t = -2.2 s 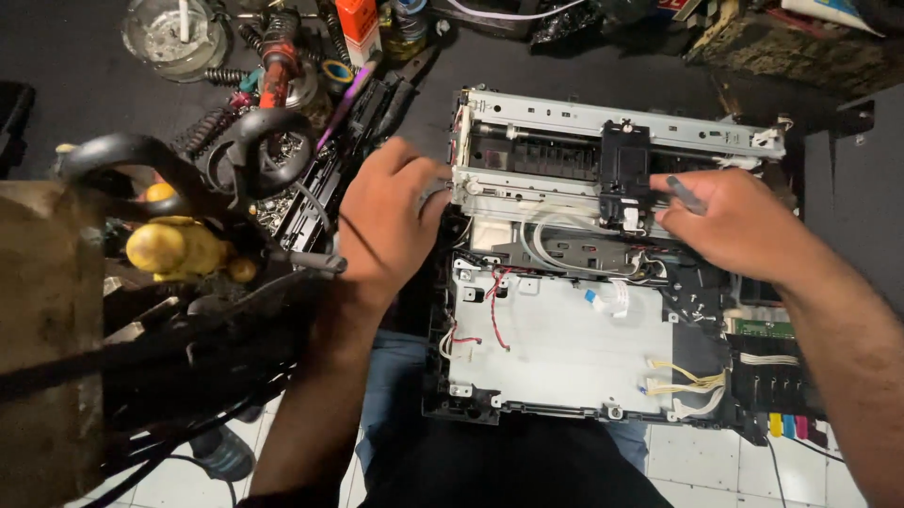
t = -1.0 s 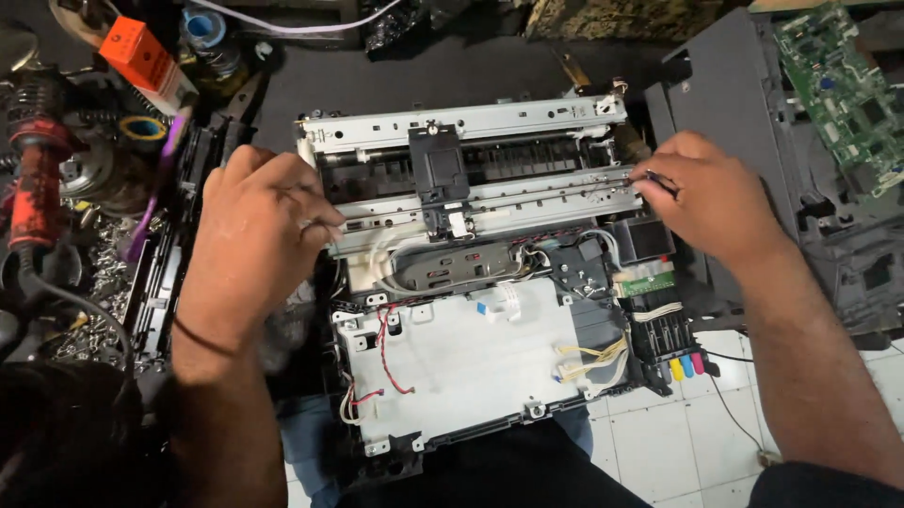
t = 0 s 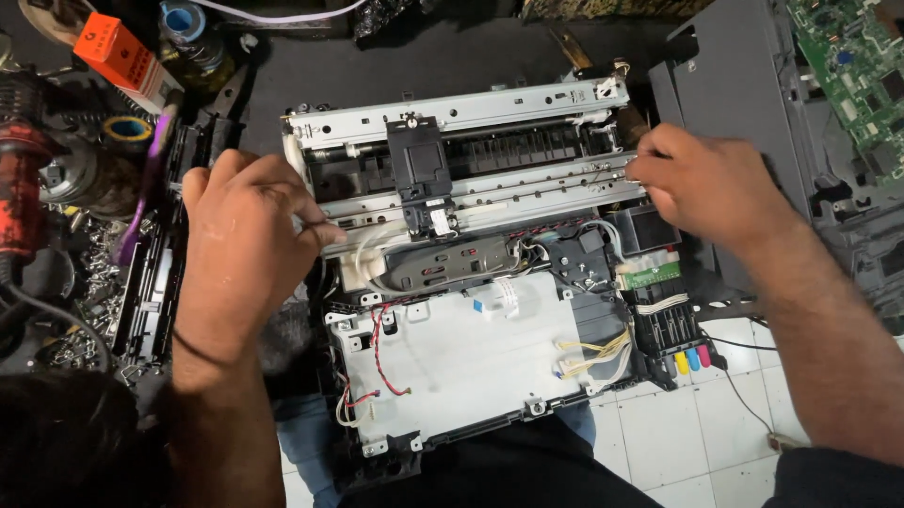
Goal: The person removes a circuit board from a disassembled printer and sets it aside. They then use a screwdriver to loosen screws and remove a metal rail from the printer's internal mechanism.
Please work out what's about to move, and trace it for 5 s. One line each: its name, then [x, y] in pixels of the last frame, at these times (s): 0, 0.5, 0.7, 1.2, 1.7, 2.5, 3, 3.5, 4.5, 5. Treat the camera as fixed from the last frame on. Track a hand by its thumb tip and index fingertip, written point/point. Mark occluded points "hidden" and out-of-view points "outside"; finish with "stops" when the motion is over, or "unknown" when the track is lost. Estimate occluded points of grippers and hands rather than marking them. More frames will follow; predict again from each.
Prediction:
metal tweezers: [630, 174] [645, 178] [650, 175] [637, 174] [649, 174] [650, 162] [640, 285] [633, 370] [649, 313] [654, 266]
thin black drive belt: [516, 185] [502, 184] [499, 186] [510, 187] [493, 187] [492, 208] [491, 240] stops
left hand: [345, 236]/[313, 229] [353, 235]/[315, 230] [357, 232]/[318, 234] [342, 240]/[319, 219] [334, 227]/[321, 227] [316, 226]/[318, 229] [262, 268]/[258, 176] [260, 90]/[269, 81] [232, 199]/[249, 218] [250, 257]/[231, 240]
right hand: [664, 186]/[640, 179] [665, 184]/[641, 168] [636, 185]/[634, 168] [656, 187]/[635, 173] [669, 185]/[639, 171] [649, 172]/[635, 165] [739, 273]/[733, 265] [628, 382]/[630, 373] [625, 319]/[631, 323] [624, 259]/[616, 270]

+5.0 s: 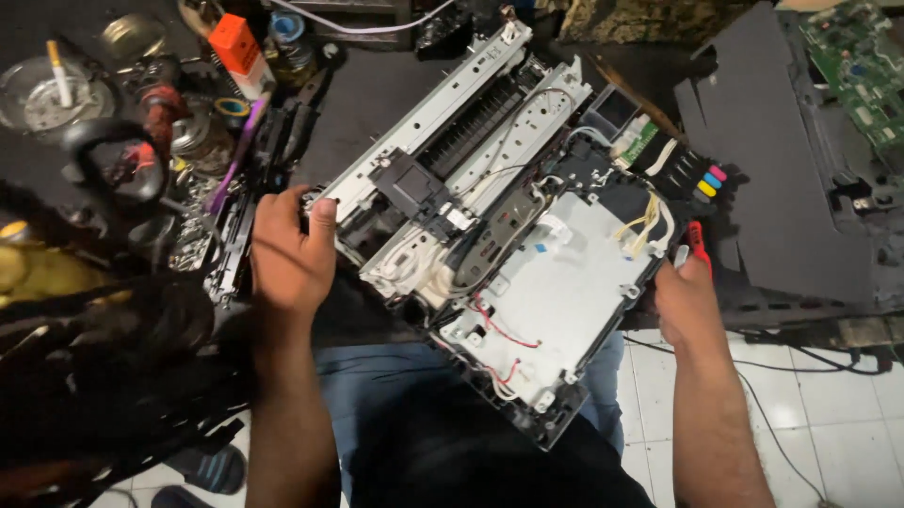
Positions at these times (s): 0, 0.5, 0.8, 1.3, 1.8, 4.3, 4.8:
disassembled printer chassis: [506, 226] [543, 220] [546, 225] [521, 213] stops
metal tweezers: [681, 257] [704, 227] [711, 227] hidden hidden [474, 277] [489, 257]
black printhead carriage: [414, 189] [414, 189] [414, 189] [414, 189] [450, 229] [364, 251] [418, 245]
left hand: [327, 198]/[310, 191] [313, 242]/[309, 235] [302, 245]/[314, 249] [388, 233]/[383, 197] [405, 212]/[426, 231] [304, 170]/[290, 210] [388, 218]/[399, 223]
right hand: [651, 249]/[644, 261] [676, 234]/[672, 244] [685, 215]/[698, 229] [710, 267]/[699, 255] [721, 267]/[714, 254] [504, 264]/[484, 274] [511, 240]/[497, 246]

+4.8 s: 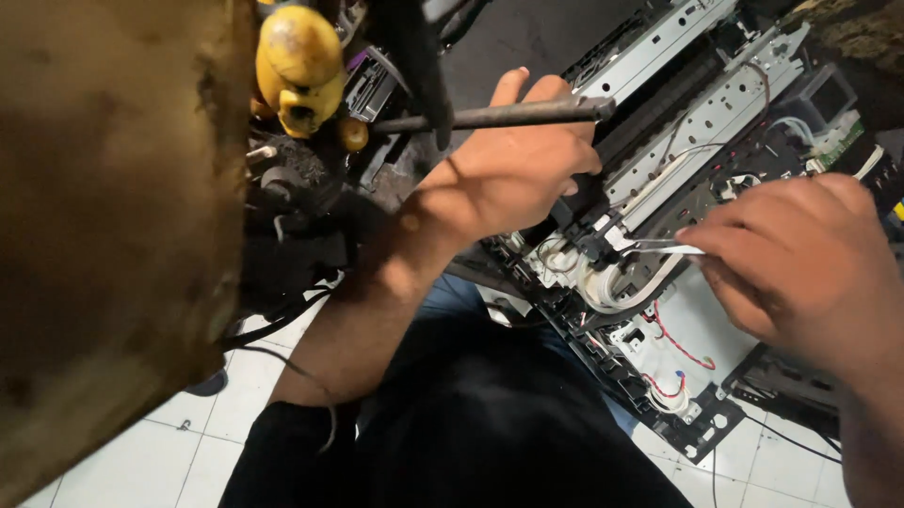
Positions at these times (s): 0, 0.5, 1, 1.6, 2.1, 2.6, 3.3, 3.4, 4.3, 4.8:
metal tweezers: [664, 247] [606, 256] [589, 251] [581, 253] [582, 241] [583, 230] hidden hidden [574, 243] [580, 240]
black printhead carriage: [582, 200] [571, 204] [556, 205] [546, 209] [562, 212] [565, 209] [566, 224] [566, 222] [567, 215] [566, 214]
left hand: [568, 158]/[571, 168] [529, 96]/[511, 122] [540, 99]/[502, 123] [509, 96]/[479, 144] [561, 139]/[558, 134] [543, 130]/[540, 163] [564, 107]/[529, 146] [575, 133]/[532, 141] [533, 162]/[535, 175] [526, 169]/[537, 191]
right hand: [702, 240]/[685, 240] [667, 240]/[639, 241] [649, 230]/[613, 224] [652, 228]/[619, 234] [646, 232]/[630, 238] [632, 224]/[614, 231] [643, 225]/[631, 257] [643, 228]/[629, 251] [646, 214]/[640, 237] [627, 204]/[639, 231]

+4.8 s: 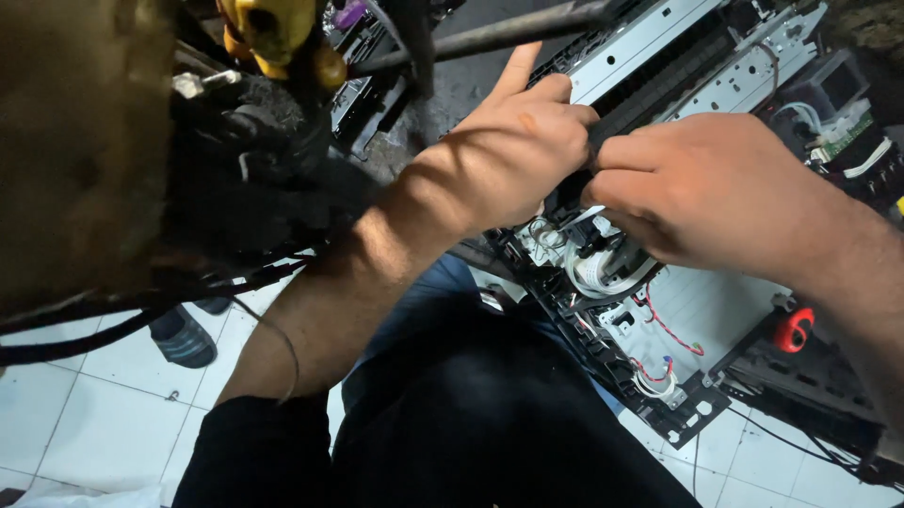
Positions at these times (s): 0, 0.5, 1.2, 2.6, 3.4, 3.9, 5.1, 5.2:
metal tweezers: [582, 216] [578, 216] hidden [710, 215] [673, 212] [598, 210] stops
black printhead carriage: [569, 188] [570, 186] [568, 200] hidden hidden [561, 164] stops
left hand: [529, 139]/[540, 162] [522, 149]/[539, 166] [554, 101]/[547, 112] [649, 282]/[671, 205] [645, 216]/[629, 214] [542, 275]/[547, 237] [481, 228]/[485, 221] [513, 265]/[549, 251]
right hand: [632, 180]/[643, 208] [649, 196]/[641, 213] [645, 228]/[619, 241] [724, 235]/[703, 222] [683, 233]/[702, 210] [628, 219]/[628, 206] [623, 223]/[631, 219] [621, 221]/[627, 218]

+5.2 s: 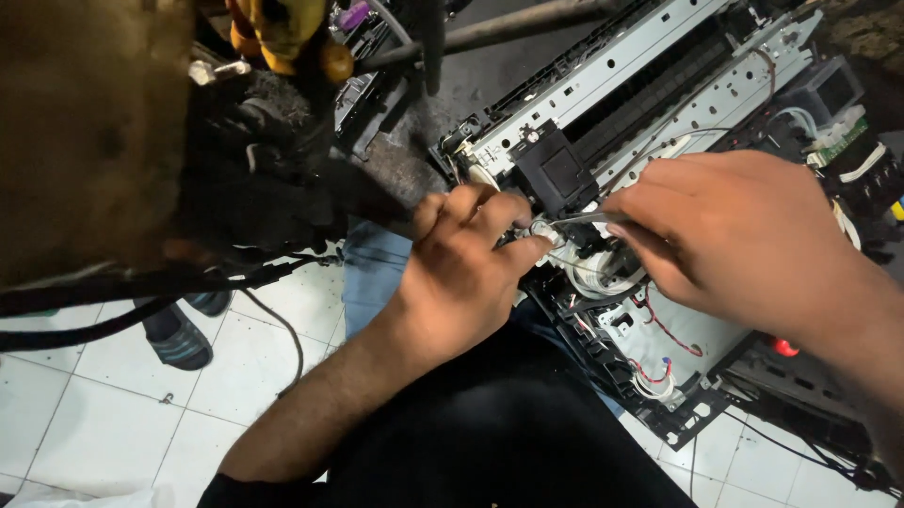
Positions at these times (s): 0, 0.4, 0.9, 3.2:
metal tweezers: [588, 219] [582, 223] [577, 222] [602, 200]
black printhead carriage: [557, 169] [557, 169] [557, 169] [573, 187]
left hand: [509, 269]/[543, 255] [511, 265]/[545, 252] [505, 265]/[543, 253] [564, 145]/[564, 164]
right hand: [615, 226]/[621, 223] [613, 232]/[619, 224] [609, 228]/[629, 227] [616, 207]/[611, 212]

